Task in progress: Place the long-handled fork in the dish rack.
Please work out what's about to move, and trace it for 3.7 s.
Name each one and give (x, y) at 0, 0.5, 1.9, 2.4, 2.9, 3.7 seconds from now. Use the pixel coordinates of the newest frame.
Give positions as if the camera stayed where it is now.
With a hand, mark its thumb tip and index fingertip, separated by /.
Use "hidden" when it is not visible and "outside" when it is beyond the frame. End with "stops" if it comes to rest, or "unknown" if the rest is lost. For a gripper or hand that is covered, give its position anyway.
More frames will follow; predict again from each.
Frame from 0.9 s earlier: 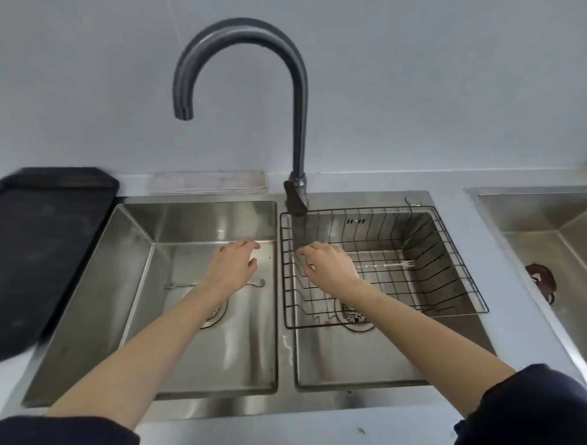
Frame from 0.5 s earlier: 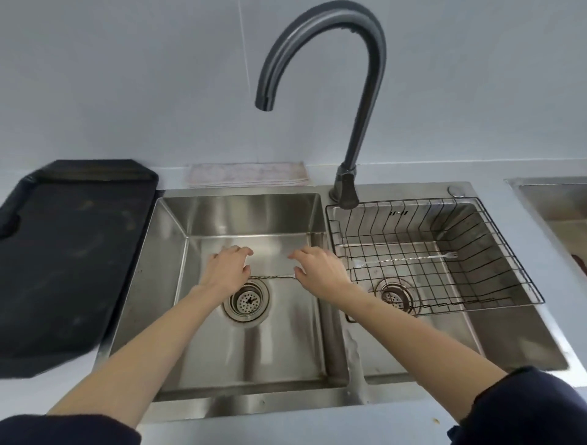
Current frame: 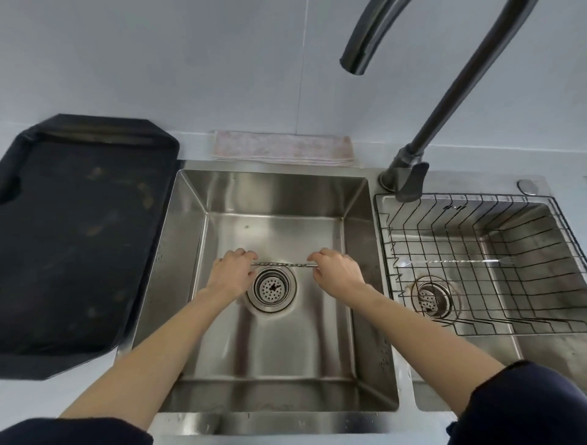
long-handled metal fork with twisted stem: (283, 264) (279, 263) (290, 244) (362, 262) (463, 275) (473, 282)
left hand: (254, 266)/(256, 251) (253, 266)/(255, 255) (256, 236)/(256, 234) (327, 252)/(322, 252) (432, 268)/(423, 265) (442, 274)/(435, 274)
right hand: (319, 265)/(309, 255) (312, 263)/(305, 256) (338, 247)/(331, 240) (423, 277)/(408, 267) (520, 275)/(499, 265) (517, 278)/(504, 276)

